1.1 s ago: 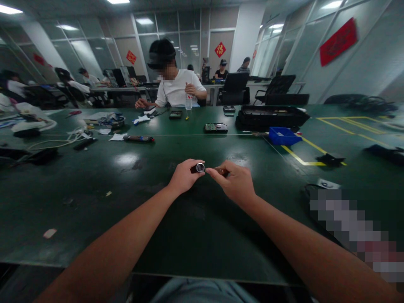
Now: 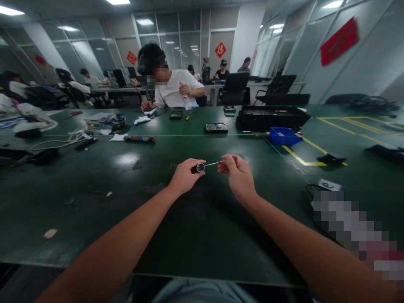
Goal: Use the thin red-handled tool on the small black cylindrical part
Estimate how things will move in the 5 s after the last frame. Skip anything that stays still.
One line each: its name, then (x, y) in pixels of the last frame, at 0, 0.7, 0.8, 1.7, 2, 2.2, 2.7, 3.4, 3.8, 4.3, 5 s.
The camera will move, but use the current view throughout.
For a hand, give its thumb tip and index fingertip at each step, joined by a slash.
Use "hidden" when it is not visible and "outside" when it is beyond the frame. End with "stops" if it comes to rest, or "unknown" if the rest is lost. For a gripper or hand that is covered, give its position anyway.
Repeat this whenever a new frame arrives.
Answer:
small round metal insert: (201, 167) (201, 167) (201, 167) (201, 168) (201, 168) (200, 168) (200, 166) (200, 169) (202, 171) (202, 172) (207, 182)
right hand: (226, 155)/(222, 158) (219, 160)/(218, 160) (213, 164)/(218, 168) (231, 152)/(226, 157) (224, 157)/(220, 159) (216, 161)/(219, 166) (221, 159)/(217, 159) (225, 156)/(221, 158) (218, 161)/(216, 162) stops

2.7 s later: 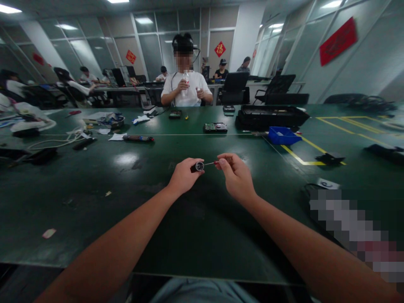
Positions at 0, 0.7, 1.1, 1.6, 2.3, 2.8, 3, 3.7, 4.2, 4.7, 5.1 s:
small black cylindrical housing: (197, 167) (197, 169) (198, 170) (198, 171) (199, 171) (197, 170) (198, 170) (200, 170) (202, 173) (202, 176) (203, 178)
thin red-handled screwdriver: (217, 162) (219, 162) (217, 164) (217, 164) (221, 162) (218, 171) (214, 180) (215, 170) stops
small round metal insert: (199, 166) (200, 169) (201, 170) (202, 172) (207, 182) (207, 182) (208, 183) (208, 171) (207, 172) (204, 170) (201, 168)
left hand: (203, 172)/(205, 161) (203, 172)/(207, 162) (202, 173)/(208, 165) (202, 174)/(208, 165) (200, 174)/(207, 166) (201, 174)/(205, 165) (201, 174)/(205, 165) (204, 174)/(208, 166) (208, 177)/(212, 170) (209, 180)/(214, 173) (209, 183)/(216, 176)
right hand: (221, 159)/(217, 158) (225, 156)/(221, 158) (218, 161)/(216, 162) (220, 160)/(217, 161) (219, 160)/(218, 162) (216, 171)/(212, 172) (207, 181)/(208, 182) (210, 173)/(206, 168) stops

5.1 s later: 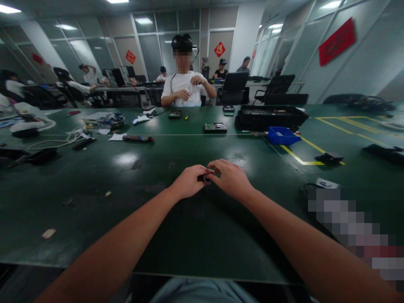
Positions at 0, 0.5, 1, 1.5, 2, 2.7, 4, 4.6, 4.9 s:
small black cylindrical housing: (203, 178) (195, 165) (196, 166) (196, 167) stops
thin red-handled screwdriver: (215, 171) (220, 163) (215, 164) (216, 165) (216, 167) (220, 162) (221, 161) (216, 164) (217, 165)
left hand: (209, 183)/(215, 176) (201, 171)/(202, 160) (202, 171)/(203, 161) (203, 172)/(204, 161) (202, 173)/(204, 162) (203, 173)/(205, 162) stops
right hand: (210, 175)/(208, 169) (214, 162)/(216, 166) (217, 163)/(215, 159) (214, 166)/(212, 162) (213, 168)/(209, 165) (226, 154)/(222, 157) (229, 151)/(224, 156) (219, 161)/(216, 161) (216, 164)/(213, 160)

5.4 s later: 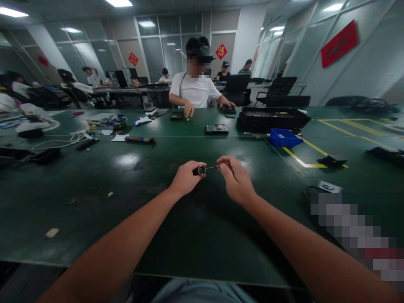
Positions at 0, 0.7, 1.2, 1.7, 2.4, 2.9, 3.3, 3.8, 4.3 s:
right hand: (222, 163)/(217, 162) (233, 153)/(227, 158) (221, 160)/(219, 162) (217, 163)/(221, 170) (218, 167)/(213, 165) (233, 153)/(228, 159) (227, 157)/(222, 160) (213, 167)/(223, 174) (220, 164)/(218, 160)

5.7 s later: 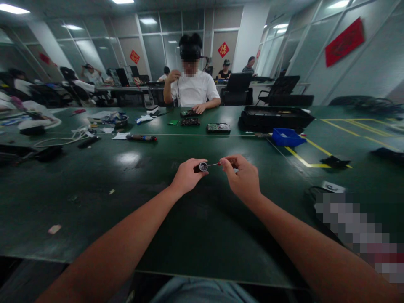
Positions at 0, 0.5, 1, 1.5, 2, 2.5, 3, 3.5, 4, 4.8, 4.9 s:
thin red-handled screwdriver: (220, 163) (218, 166) (226, 162) (222, 163) (220, 166) (224, 162) (221, 164) (222, 163) (221, 163) (234, 160) (234, 159)
small round metal insert: (204, 167) (203, 167) (204, 169) (204, 168) (205, 169) (203, 168) (204, 167) (204, 168) (204, 170) (220, 176) (220, 176)
right hand: (221, 160)/(223, 162) (219, 166)/(215, 166) (234, 152)/(230, 157) (227, 157)/(224, 158) (223, 162)/(219, 164) (233, 154)/(228, 158) (226, 159)/(223, 160) (228, 160)/(225, 159) (226, 161)/(223, 161) (228, 156)/(228, 160) (231, 157)/(226, 158)

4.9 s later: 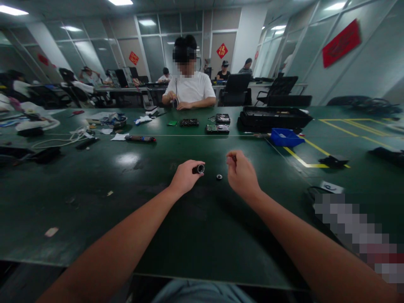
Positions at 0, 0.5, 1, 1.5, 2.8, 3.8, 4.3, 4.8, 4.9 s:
thin red-handled screwdriver: (232, 160) (223, 175) (217, 171) (217, 173) (225, 165) (216, 165) (221, 169) (217, 168) (217, 168)
small round metal insert: (219, 177) (219, 179) (209, 172) hidden (201, 167) stops
left hand: (202, 174)/(205, 163) (204, 175)/(207, 165) (207, 176)/(211, 167) (210, 178)/(214, 169) (205, 173)/(206, 162) stops
right hand: (229, 158)/(225, 158) (218, 181)/(220, 180) (213, 173)/(207, 169) (211, 174)/(207, 171) (217, 164)/(216, 165) (218, 165)/(216, 160) (214, 166)/(222, 172) (216, 169)/(212, 164) (215, 170)/(210, 165)

